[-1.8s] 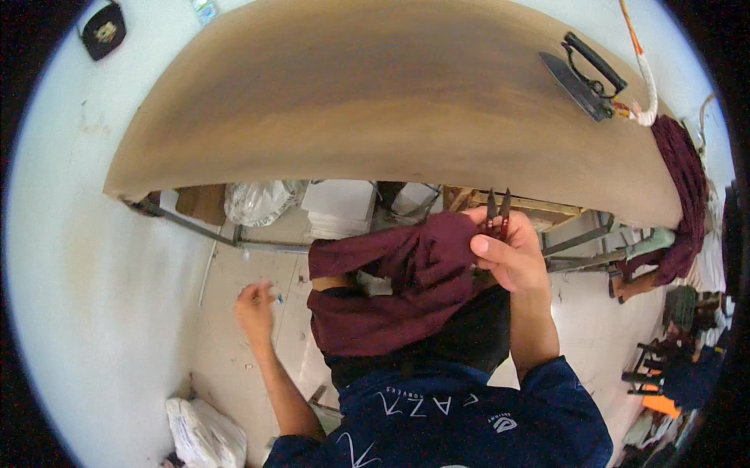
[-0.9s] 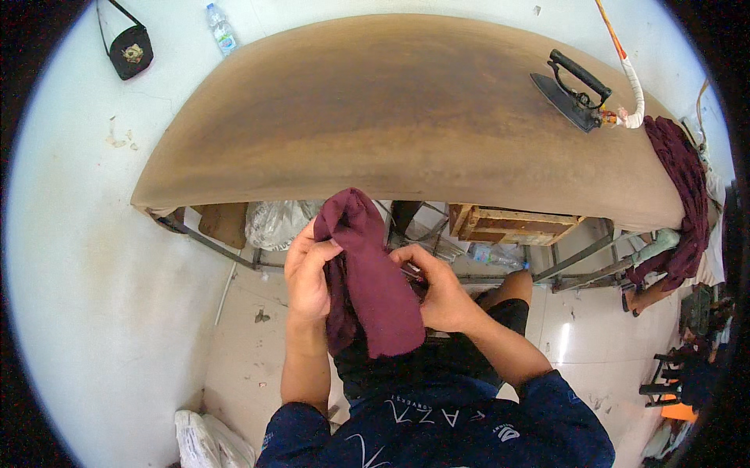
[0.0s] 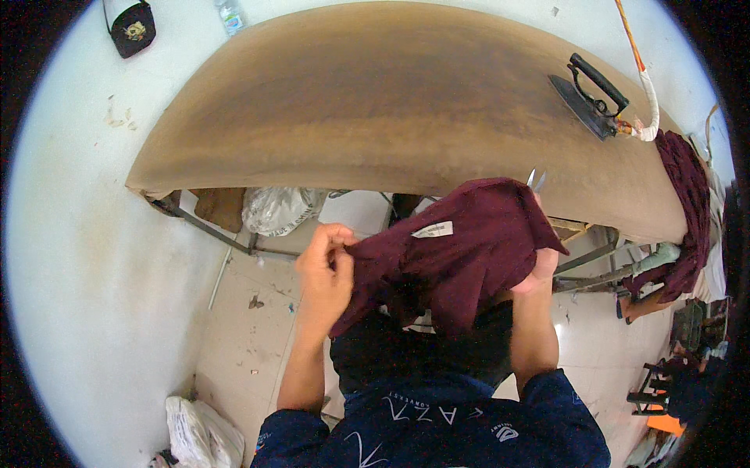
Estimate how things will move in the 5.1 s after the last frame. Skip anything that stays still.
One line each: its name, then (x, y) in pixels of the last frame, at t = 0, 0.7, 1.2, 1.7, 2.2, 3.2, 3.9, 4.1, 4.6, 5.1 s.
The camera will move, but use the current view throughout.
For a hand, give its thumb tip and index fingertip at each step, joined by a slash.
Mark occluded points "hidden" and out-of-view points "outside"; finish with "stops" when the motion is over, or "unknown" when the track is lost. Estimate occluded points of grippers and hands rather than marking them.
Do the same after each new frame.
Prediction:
maroon garment with white label: (451, 252) (445, 267) (430, 162) (435, 178) (433, 204) (419, 289) (432, 279) (444, 278) (460, 280) (479, 270)
thread snips: (534, 185) (578, 207) (573, 27) (505, 123) (508, 154) (487, 252) (534, 263) (536, 256) (543, 240) (549, 224)
left hand: (355, 252)/(348, 231) (310, 258)/(314, 245) (319, 20)/(286, 12) (410, 128)/(410, 104) (387, 178)/(384, 168) (392, 286)/(392, 278) (367, 246)/(368, 247) (389, 258)/(386, 257) (416, 278)/(416, 273) (408, 254)/(401, 244)
right hand: (549, 203)/(507, 186) (560, 228)/(551, 209) (545, 37)/(559, 35) (491, 126)/(517, 102) (455, 171)/(456, 161) (456, 271)/(451, 258) (493, 293)/(498, 273) (516, 288)/(516, 265) (555, 270)/(542, 255) (538, 237)/(531, 219)

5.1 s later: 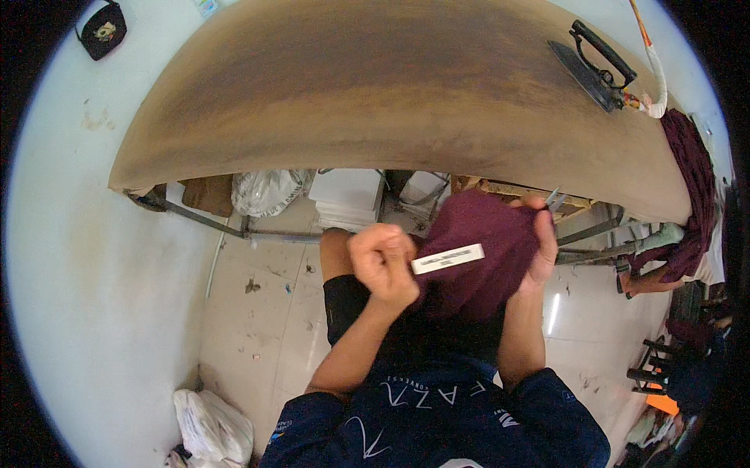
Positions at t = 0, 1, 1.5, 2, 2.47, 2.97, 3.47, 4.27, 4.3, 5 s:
maroon garment with white label: (475, 255) (419, 247) (392, 265) (414, 243) (448, 259) (415, 234) (400, 226) (403, 244) (403, 239) (408, 236)
thread snips: (552, 204) (442, 269) (441, 235) (476, 191) (467, 193) (481, 236) (446, 258) (456, 263) (454, 257) (431, 268)
left hand: (394, 239)/(386, 228) (400, 244)/(394, 236) (317, 235)/(312, 223) (292, 212)/(288, 205) (438, 249)/(426, 195) (388, 219)/(410, 215) (393, 236)/(404, 235) (403, 260)/(401, 259) (399, 255)/(397, 258) (397, 238)/(395, 242)
right hand: (540, 218)/(532, 197) (429, 276)/(429, 256) (422, 263)/(415, 230) (470, 199)/(444, 196) (460, 201)/(435, 204) (451, 230)/(460, 228) (418, 261)/(422, 258) (426, 259)/(427, 248) (426, 259)/(429, 243) (424, 271)/(422, 259)

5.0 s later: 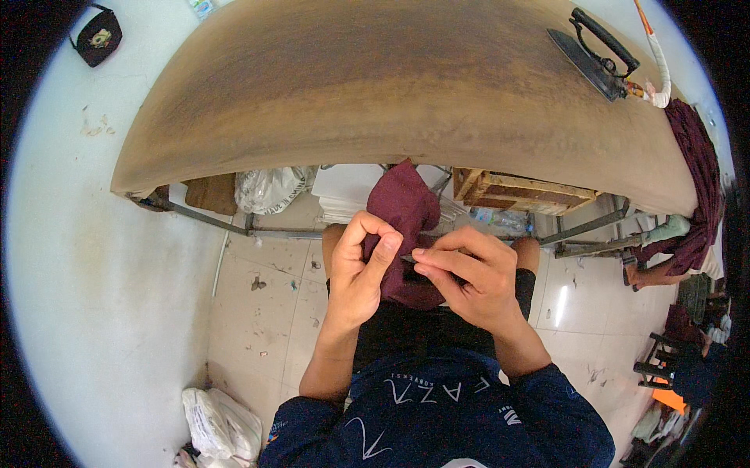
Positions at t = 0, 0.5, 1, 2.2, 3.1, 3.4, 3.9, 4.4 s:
maroon garment with white label: (407, 232) (398, 262) (412, 264) (405, 236) (403, 236) (399, 230) (389, 249) (388, 247)
thread snips: (431, 264) (449, 242) (461, 230) (439, 260) (454, 252) (440, 251) (490, 222) (455, 217)
left hand: (396, 235)/(394, 238) (377, 225)/(379, 223) (413, 258)/(402, 239) (385, 242)/(396, 243) (366, 242)/(380, 240) (364, 243)/(378, 242) (327, 240)/(345, 244) (326, 253)/(336, 237)
right hand: (425, 267)/(421, 255) (412, 262)/(413, 251) (434, 247)/(425, 237) (431, 271)/(432, 245) (427, 258)/(440, 217) (397, 274)/(414, 238) (461, 219)/(461, 228) (428, 231)/(423, 220)

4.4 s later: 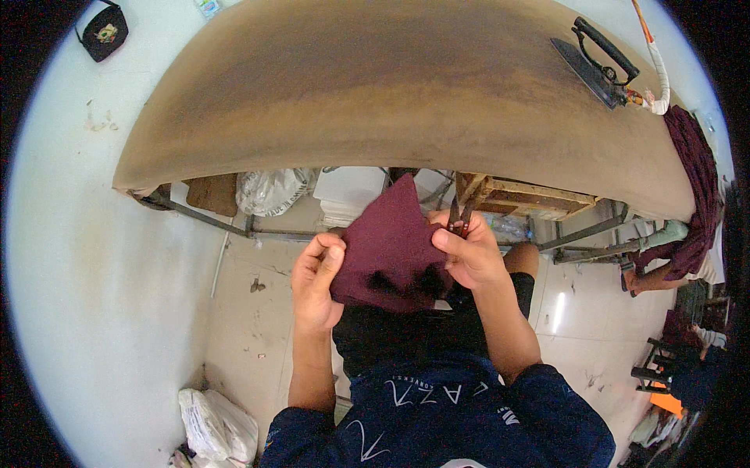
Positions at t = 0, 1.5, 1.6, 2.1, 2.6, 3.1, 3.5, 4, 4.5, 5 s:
maroon garment with white label: (393, 249) (407, 266) (404, 267) (402, 266) (400, 267) (398, 267) (401, 266) (412, 270) (407, 270) (404, 269)
thread snips: (458, 220) (501, 236) (452, 268) (437, 271) (428, 267) (430, 269) (431, 264) (454, 255) (459, 243) (460, 241)
left hand: (331, 254)/(341, 239) (374, 231)/(393, 245) (378, 229)/(398, 236) (380, 233)/(397, 236) (383, 232)/(403, 237) (379, 230)/(402, 236) (382, 231)/(402, 237) (388, 234)/(408, 241) (374, 237)/(389, 249) (417, 267)/(403, 254)
right hand: (432, 233)/(427, 223) (468, 237)/(477, 217) (447, 281)/(447, 254) (426, 279)/(431, 258) (421, 274)/(425, 255) (420, 280)/(425, 257) (427, 274)/(434, 254) (410, 281)/(431, 225) (441, 249)/(447, 214) (423, 257)/(425, 250)

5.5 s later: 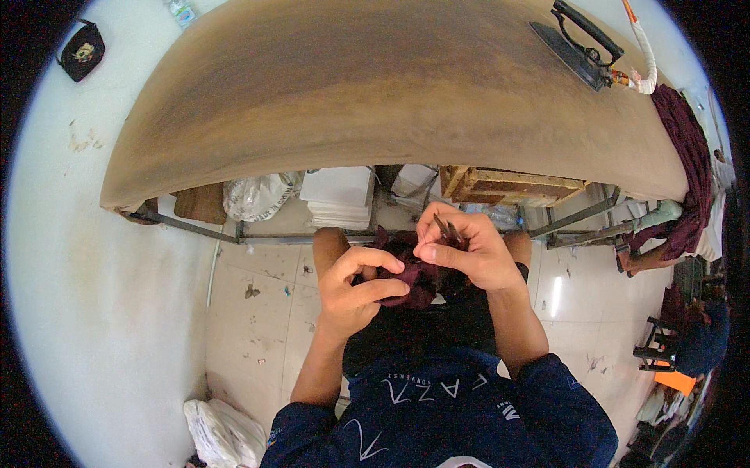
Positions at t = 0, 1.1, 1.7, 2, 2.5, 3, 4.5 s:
maroon garment with white label: (410, 275) (399, 271) (394, 272) (394, 272) (395, 272) (397, 274) (390, 274)
thread snips: (451, 235) (461, 277) (442, 279) stops
left hand: (396, 285)/(406, 287) (394, 299)/(386, 300) (400, 305)/(382, 302) (400, 304)/(381, 301) (404, 306)/(387, 304) (405, 310)/(388, 306) (393, 308)/(390, 301)
right hand: (421, 255)/(424, 254) (451, 293)/(444, 271) (430, 294)/(421, 273) (433, 293)/(423, 272) (433, 293)/(424, 274) (430, 296)/(426, 277) (418, 312)/(413, 279)

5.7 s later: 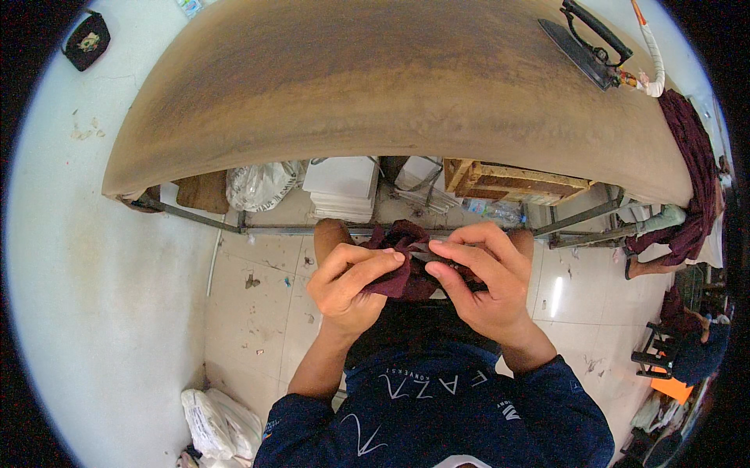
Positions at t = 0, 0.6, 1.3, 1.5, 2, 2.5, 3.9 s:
maroon garment with white label: (401, 263) (404, 263) (440, 220) (438, 226) (446, 233) (434, 232) (409, 242)
thread snips: (445, 260) (474, 251) (526, 188) (540, 184) (603, 175) (586, 201) (492, 185)
left hand: (403, 262)/(395, 256) (405, 261)/(394, 253) (386, 253)/(387, 235) (392, 246)/(397, 228) (319, 281)/(328, 259) (301, 215)/(322, 192) (355, 201)/(378, 193)
right hand: (432, 267)/(439, 247) (439, 257)/(455, 227) (502, 206)/(502, 187) (515, 197)/(516, 183) (592, 164)/(592, 175) (568, 194)/(570, 197) (471, 203)/(458, 195)

